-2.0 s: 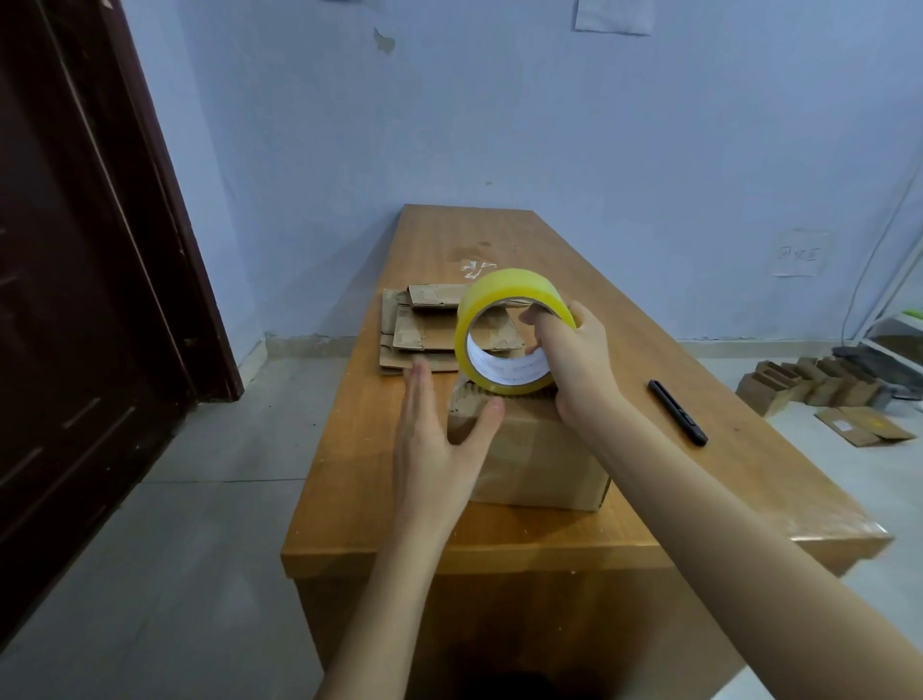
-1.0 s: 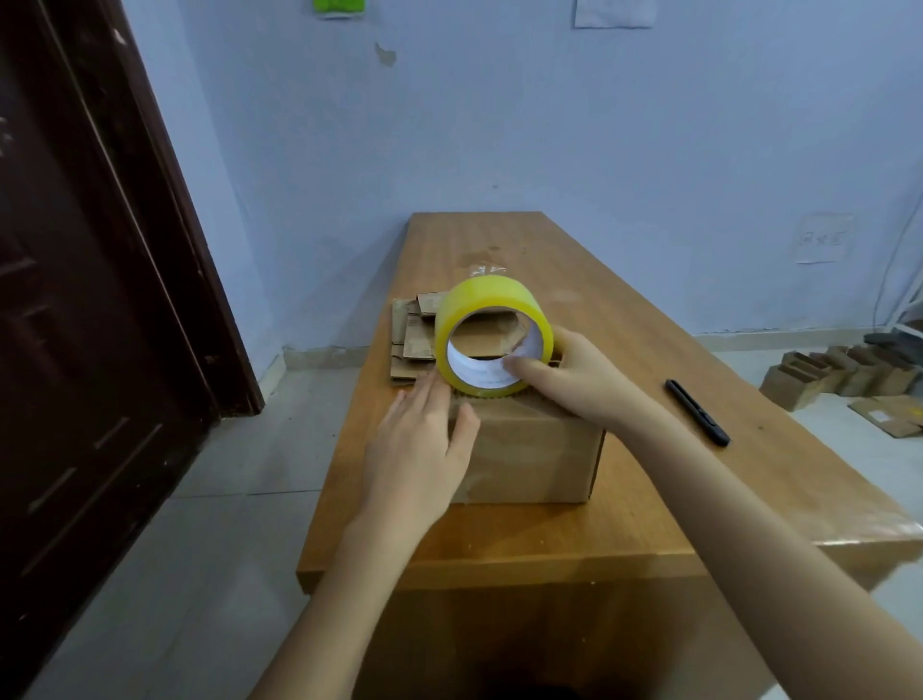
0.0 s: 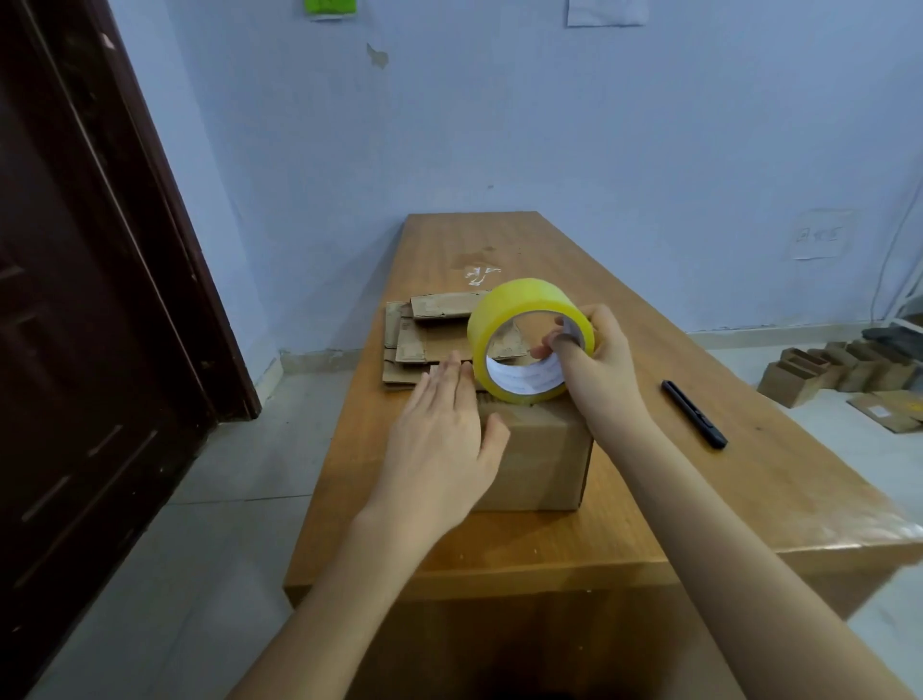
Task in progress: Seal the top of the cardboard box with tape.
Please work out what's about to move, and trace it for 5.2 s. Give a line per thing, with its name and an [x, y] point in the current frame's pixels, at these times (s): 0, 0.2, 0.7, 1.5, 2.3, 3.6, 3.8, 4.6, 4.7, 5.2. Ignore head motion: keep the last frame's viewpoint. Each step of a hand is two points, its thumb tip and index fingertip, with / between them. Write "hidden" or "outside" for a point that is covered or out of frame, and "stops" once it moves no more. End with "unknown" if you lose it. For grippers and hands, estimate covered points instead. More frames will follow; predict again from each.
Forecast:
yellow tape roll: [531, 341] [527, 343] [545, 341] [585, 341] [601, 343] [605, 345] [601, 346] [627, 393] [615, 397] [588, 432]
small cardboard box: [511, 445] [509, 444] [509, 442] [507, 439] [506, 440] [503, 446] [502, 448] [498, 443] [482, 442] [454, 442]
left hand: [495, 395]/[469, 348] [504, 417]/[463, 405] [515, 402]/[474, 359] [555, 401]/[512, 351] [542, 404]/[515, 390] [565, 403]/[523, 356] [590, 433]/[520, 386] [593, 441]/[536, 382] [583, 441]/[543, 363] [559, 437]/[526, 341]
right hand: [554, 331]/[556, 327] [548, 324]/[553, 327] [548, 352]/[541, 358] [576, 364]/[587, 356] [599, 355]/[602, 347] [601, 361]/[596, 362] [602, 358]/[597, 358] [599, 405]/[601, 415] [596, 405]/[604, 404] [580, 436]/[611, 459]

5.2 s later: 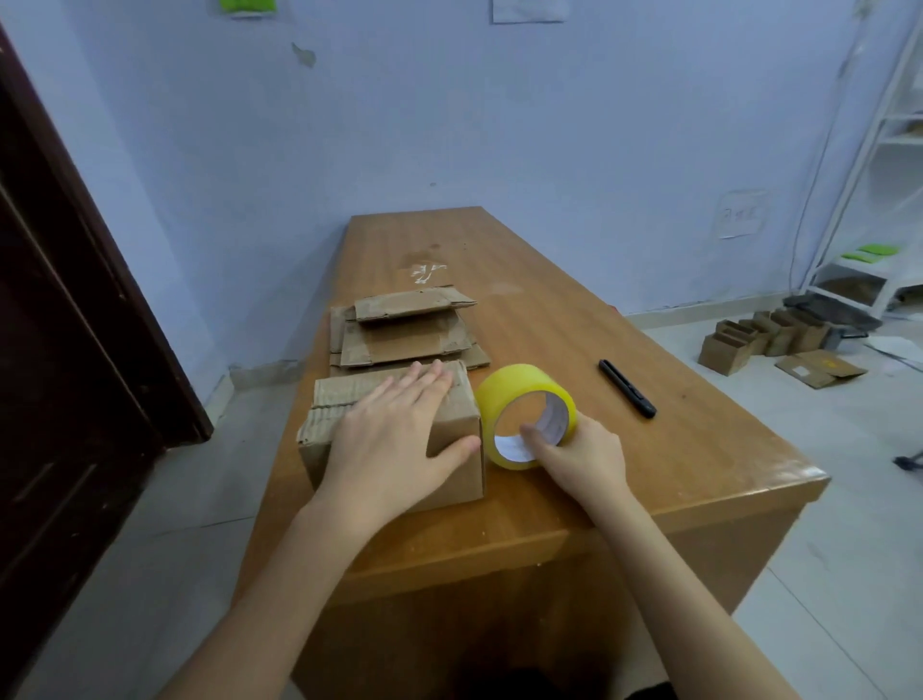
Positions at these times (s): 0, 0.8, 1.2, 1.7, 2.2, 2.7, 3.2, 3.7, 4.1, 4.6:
yellow tape roll: [525, 416] [545, 423] stops
black utility knife: [627, 388] [627, 388] [627, 388] [627, 377] [626, 366] [536, 392] [519, 397] [537, 441] [586, 367] [640, 387]
left hand: [491, 423]/[457, 334] [485, 417]/[467, 339] [500, 421]/[478, 338] [499, 459]/[480, 335] [501, 464]/[500, 363] [485, 463]/[463, 338] [464, 469]/[463, 336] [466, 468]/[462, 335] [469, 469]/[476, 334] [481, 471]/[493, 362]
right hand: [522, 420]/[552, 439] [459, 409]/[457, 359] [428, 394]/[447, 352] [598, 337]/[608, 343] [623, 371]/[627, 370] [541, 388]/[542, 425] [521, 386]/[530, 429] [537, 431]/[528, 458] [598, 382]/[581, 376] [644, 389]/[639, 397]

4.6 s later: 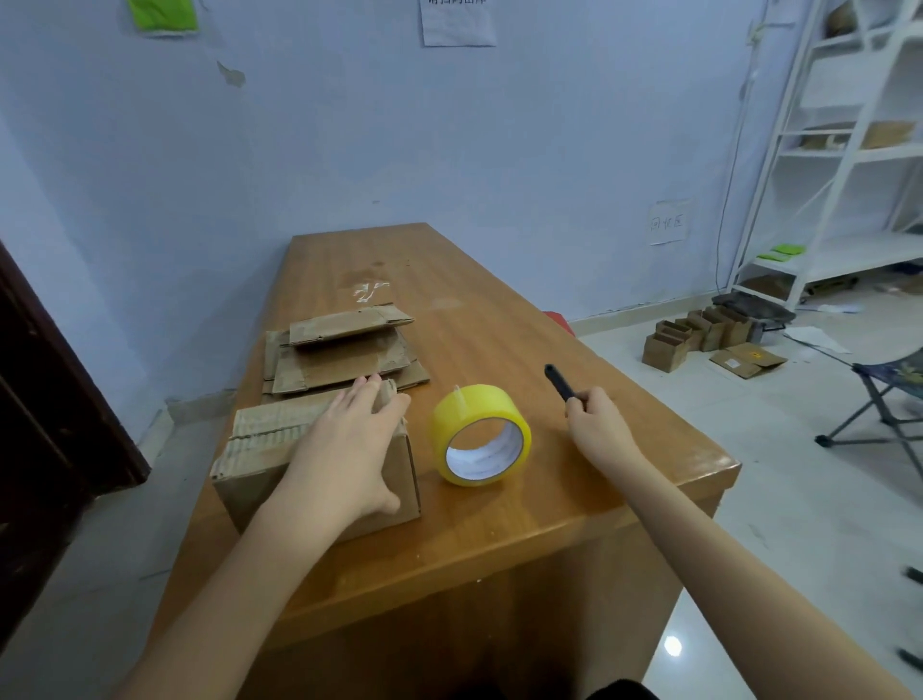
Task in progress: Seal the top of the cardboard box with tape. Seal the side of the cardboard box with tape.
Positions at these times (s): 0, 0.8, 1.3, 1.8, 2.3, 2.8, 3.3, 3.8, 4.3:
yellow tape roll: [480, 434] [506, 428] [533, 408] [549, 432] stops
small cardboard box: [317, 466] [317, 463] [316, 463] [316, 467] [315, 471] [308, 467] [324, 469] [361, 461] [369, 456]
black utility knife: [567, 394] hidden hidden [582, 405] stops
left hand: [412, 492]/[419, 380] [429, 471]/[414, 358] [428, 475]/[414, 369] [428, 479]/[429, 407] [403, 434]/[388, 360] [216, 384]/[224, 380] [245, 420]/[274, 419] [324, 479]/[317, 438] [357, 489]/[351, 430]
right hand: [572, 395]/[569, 403] [529, 380]/[495, 369] [527, 393]/[514, 364] [519, 467]/[516, 407] [394, 424]/[392, 380] [398, 436]/[389, 377] [332, 464]/[321, 451] [392, 469]/[395, 424] [527, 445]/[518, 355]

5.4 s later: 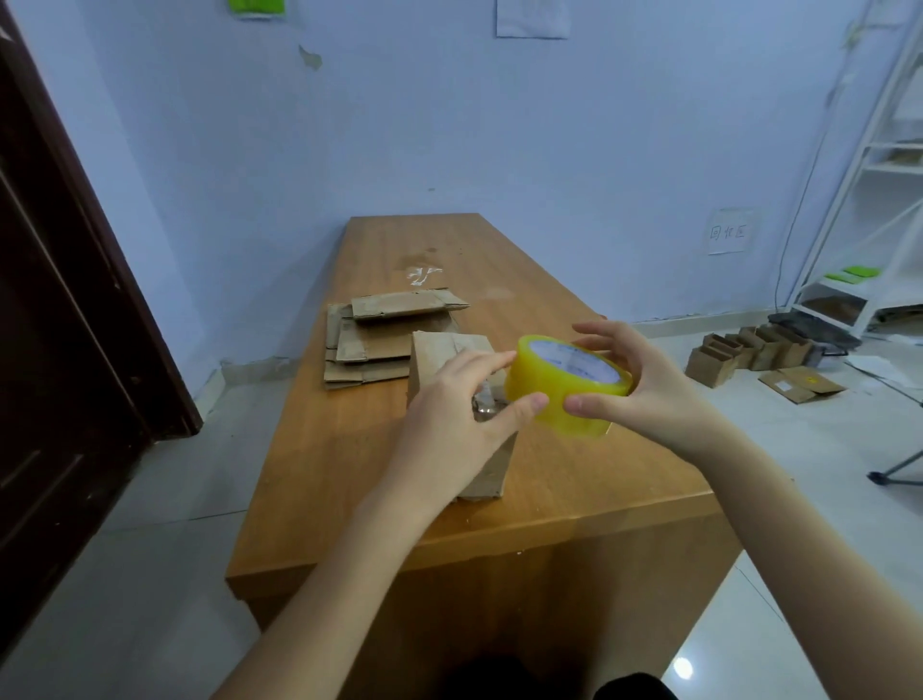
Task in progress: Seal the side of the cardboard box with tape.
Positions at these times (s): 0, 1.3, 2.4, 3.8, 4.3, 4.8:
yellow tape roll: [568, 385] [528, 376] [506, 369] [539, 348] [593, 358] [623, 371]
left hand: [552, 391]/[526, 344] [480, 355]/[470, 370] [432, 351]/[434, 331] [466, 358]/[451, 366] [457, 332]/[445, 356] [471, 333]/[469, 357]
right hand: [561, 404]/[565, 325] [505, 378]/[540, 309] [487, 389]/[523, 350] [589, 356]/[573, 325] [640, 367]/[620, 330] [639, 351]/[635, 332]

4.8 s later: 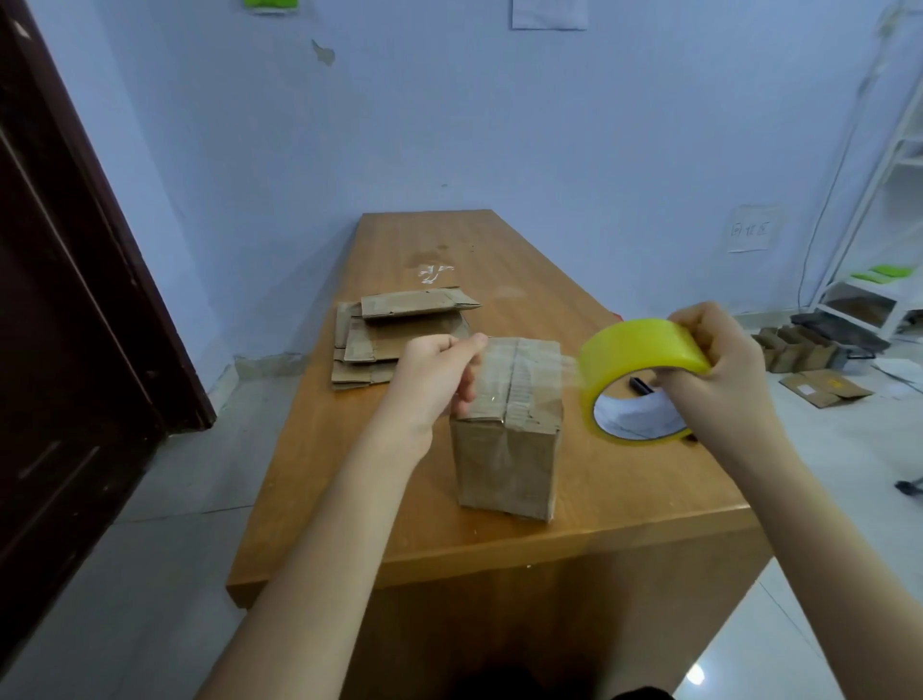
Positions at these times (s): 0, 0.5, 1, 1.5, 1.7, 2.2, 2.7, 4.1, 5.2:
yellow tape roll: [643, 380] [659, 408] [626, 428] [635, 422] [634, 424] [628, 434] [618, 431] [571, 427] [590, 455]
small cardboard box: [509, 426] [509, 426] [509, 426] [509, 426] [509, 426] [509, 426] [509, 426] [465, 401] [479, 406]
left hand: [482, 336]/[480, 362] [441, 326]/[422, 369] [404, 348]/[393, 387] [419, 365]/[404, 404] [426, 372]/[411, 410] [462, 392]/[466, 419] [435, 402]/[435, 366] [490, 465]/[507, 392] [519, 437]/[532, 395]
right hand: [661, 359]/[657, 338] [666, 394]/[653, 361] [635, 434]/[602, 358] [605, 384]/[577, 354] [597, 388]/[576, 382] [593, 404]/[567, 386] [587, 396]/[562, 387] [562, 405]/[556, 362] [534, 422]/[574, 412]

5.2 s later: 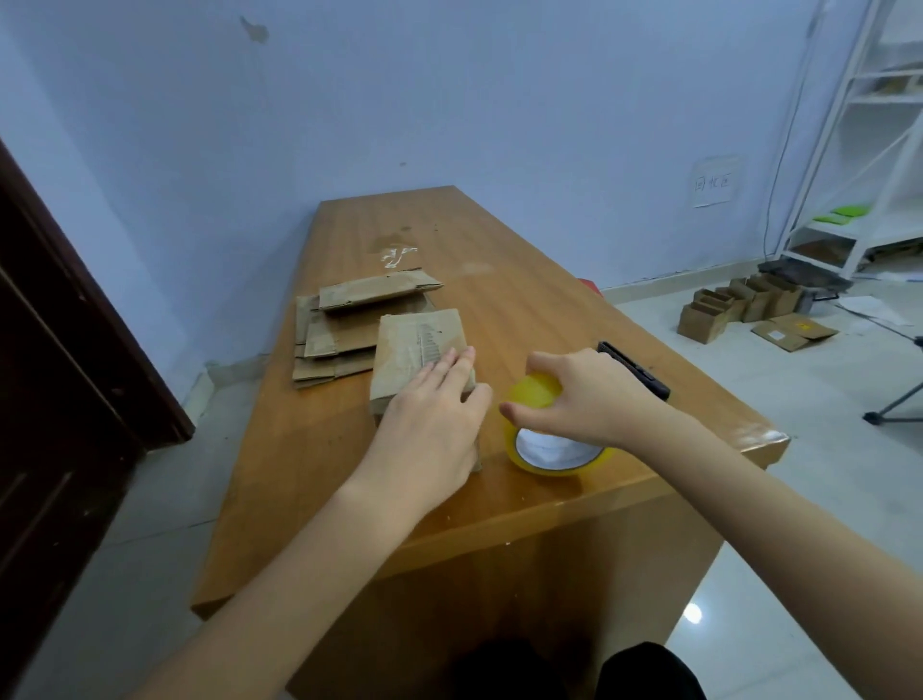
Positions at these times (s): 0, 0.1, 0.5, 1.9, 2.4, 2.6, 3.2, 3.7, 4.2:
black utility knife: [635, 371] [635, 371] [635, 371] [563, 339] [522, 396] [517, 402] [518, 448] [626, 365] [646, 371]
left hand: [483, 416]/[493, 372] [483, 420]/[492, 365] [471, 409]/[492, 343] [451, 391]/[473, 348] [457, 393]/[474, 344] [457, 390]/[475, 343] [451, 381]/[471, 343] stops
right hand: [496, 400]/[539, 385] [492, 403]/[536, 386] [499, 430]/[495, 366] [584, 355]/[584, 387] [521, 383]/[516, 401] [516, 386]/[506, 406] [523, 433]/[532, 482] [660, 362]/[612, 359] [646, 373]/[662, 376]

